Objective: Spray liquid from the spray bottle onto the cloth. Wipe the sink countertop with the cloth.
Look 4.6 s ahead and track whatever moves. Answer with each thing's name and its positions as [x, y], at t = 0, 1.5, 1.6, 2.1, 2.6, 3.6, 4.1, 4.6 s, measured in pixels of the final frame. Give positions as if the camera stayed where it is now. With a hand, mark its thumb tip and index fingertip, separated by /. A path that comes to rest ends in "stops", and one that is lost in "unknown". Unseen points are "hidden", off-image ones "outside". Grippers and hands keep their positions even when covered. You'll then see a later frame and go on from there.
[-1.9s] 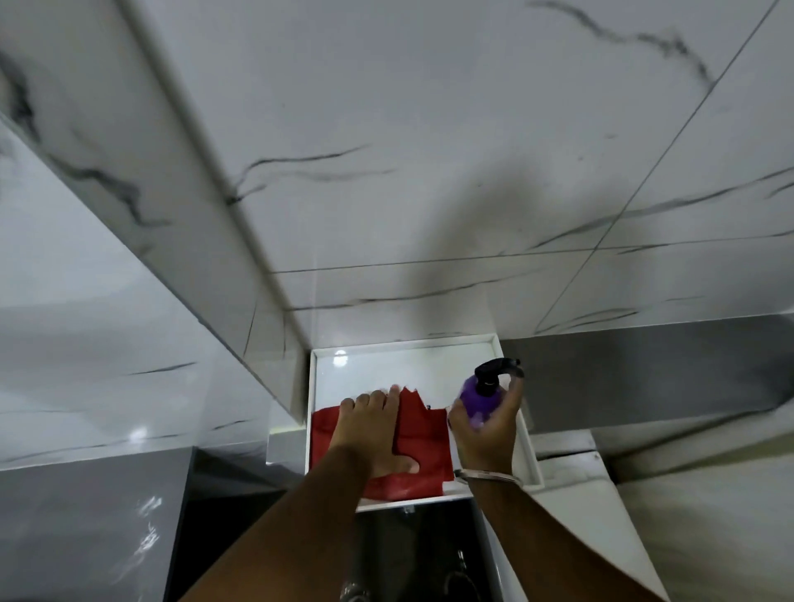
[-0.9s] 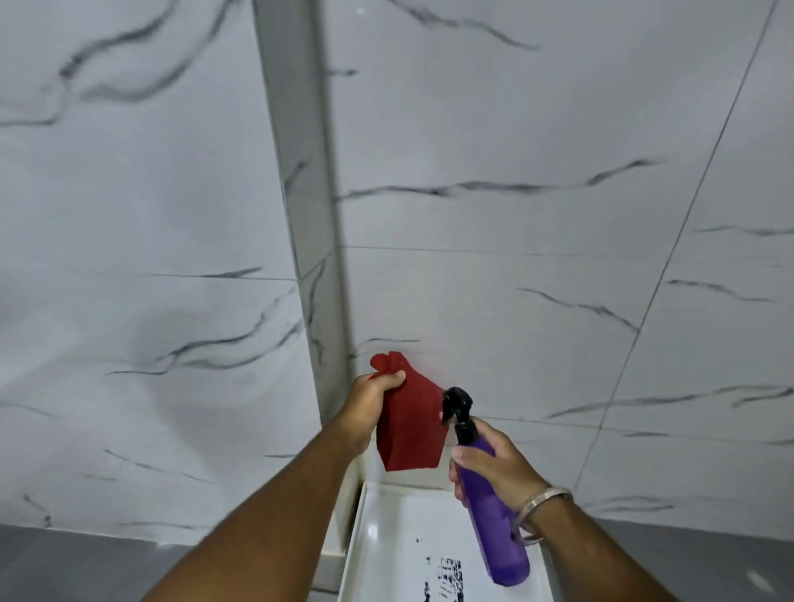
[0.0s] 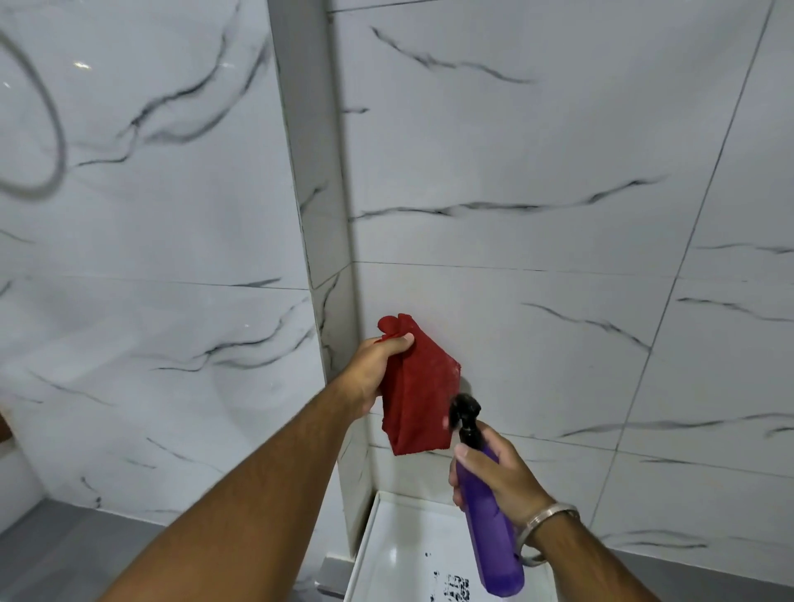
red cloth: [418, 387] [263, 490] [244, 497] [157, 523] [184, 582] [171, 579] [170, 595] [196, 585]
purple spray bottle: [486, 506] [476, 575] [476, 575] hidden hidden hidden hidden hidden
left hand: [412, 339]/[418, 343] [263, 445]/[283, 444] [235, 454]/[260, 452] [120, 522]/[131, 517] [93, 569]/[101, 565] [96, 555]/[96, 535] [95, 552]/[97, 530] outside
right hand: [453, 446]/[451, 441] [443, 595]/[491, 596] [340, 601]/[379, 571] [213, 509]/[210, 499] outside outside outside outside/[181, 586]

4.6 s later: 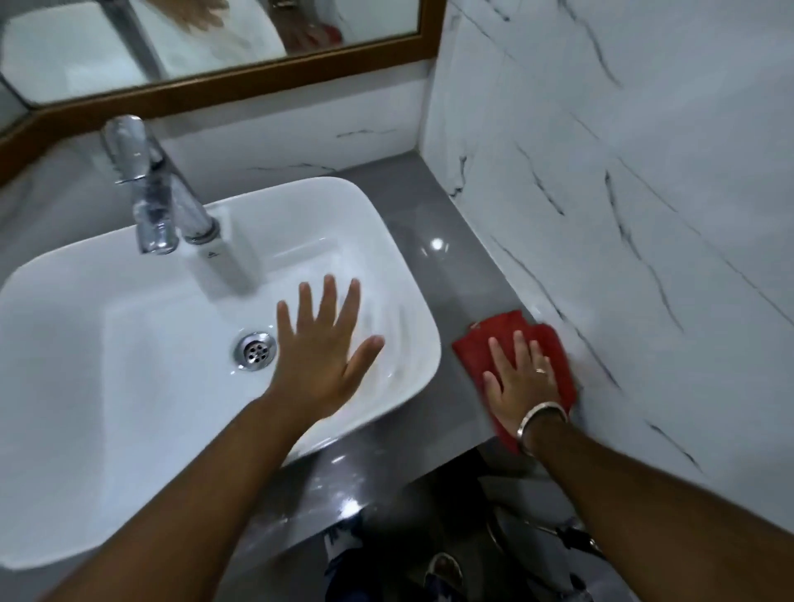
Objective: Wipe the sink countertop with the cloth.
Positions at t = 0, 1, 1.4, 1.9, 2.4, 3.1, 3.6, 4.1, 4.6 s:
red cloth: [515, 366] [269, 515] [376, 454] [199, 545] [517, 378] [138, 578] [34, 575] outside outside
left hand: [363, 346]/[342, 291] [115, 463]/[94, 400] [122, 460]/[105, 395] [127, 458]/[106, 396] [122, 457]/[111, 397] outside outside unknown
right hand: [484, 381]/[492, 344] [221, 567]/[223, 502] [359, 472]/[368, 427] [150, 599]/[171, 533] [479, 381]/[503, 354] outside/[92, 573] outside outside outside

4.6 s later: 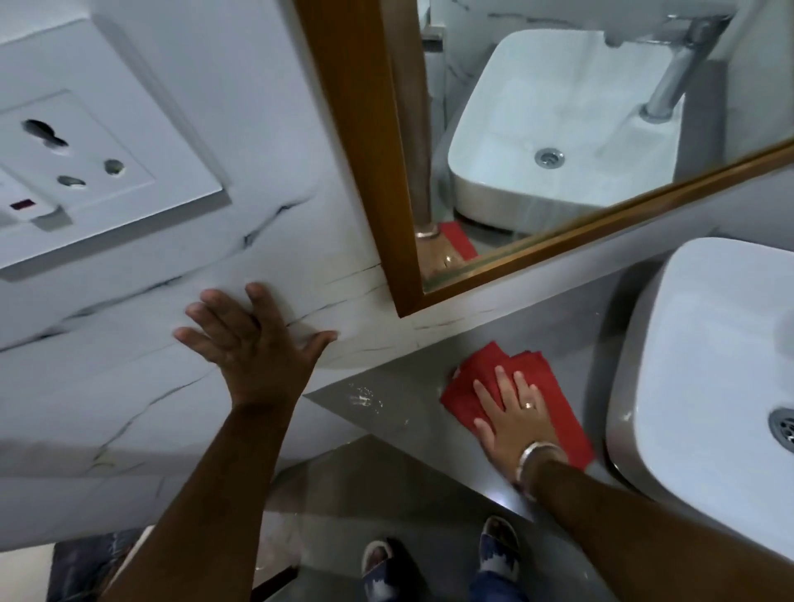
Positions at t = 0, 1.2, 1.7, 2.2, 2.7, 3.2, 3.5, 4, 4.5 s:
red cloth: [515, 400] [515, 399] [356, 416] [485, 401] [487, 399] [471, 409] [475, 406] [486, 427] outside
left hand: [346, 327]/[241, 273] [281, 323]/[173, 276] [282, 321]/[175, 275] [285, 325]/[173, 276] [286, 329]/[180, 279] [283, 330]/[183, 280] [413, 418]/[420, 367] [479, 430]/[481, 404] outside
right hand: [472, 418]/[477, 381] [492, 395]/[525, 374] [342, 454]/[329, 417] [475, 401]/[491, 363] [497, 411]/[464, 373] [485, 444]/[478, 400] [499, 433]/[501, 384] [515, 430]/[517, 429] outside

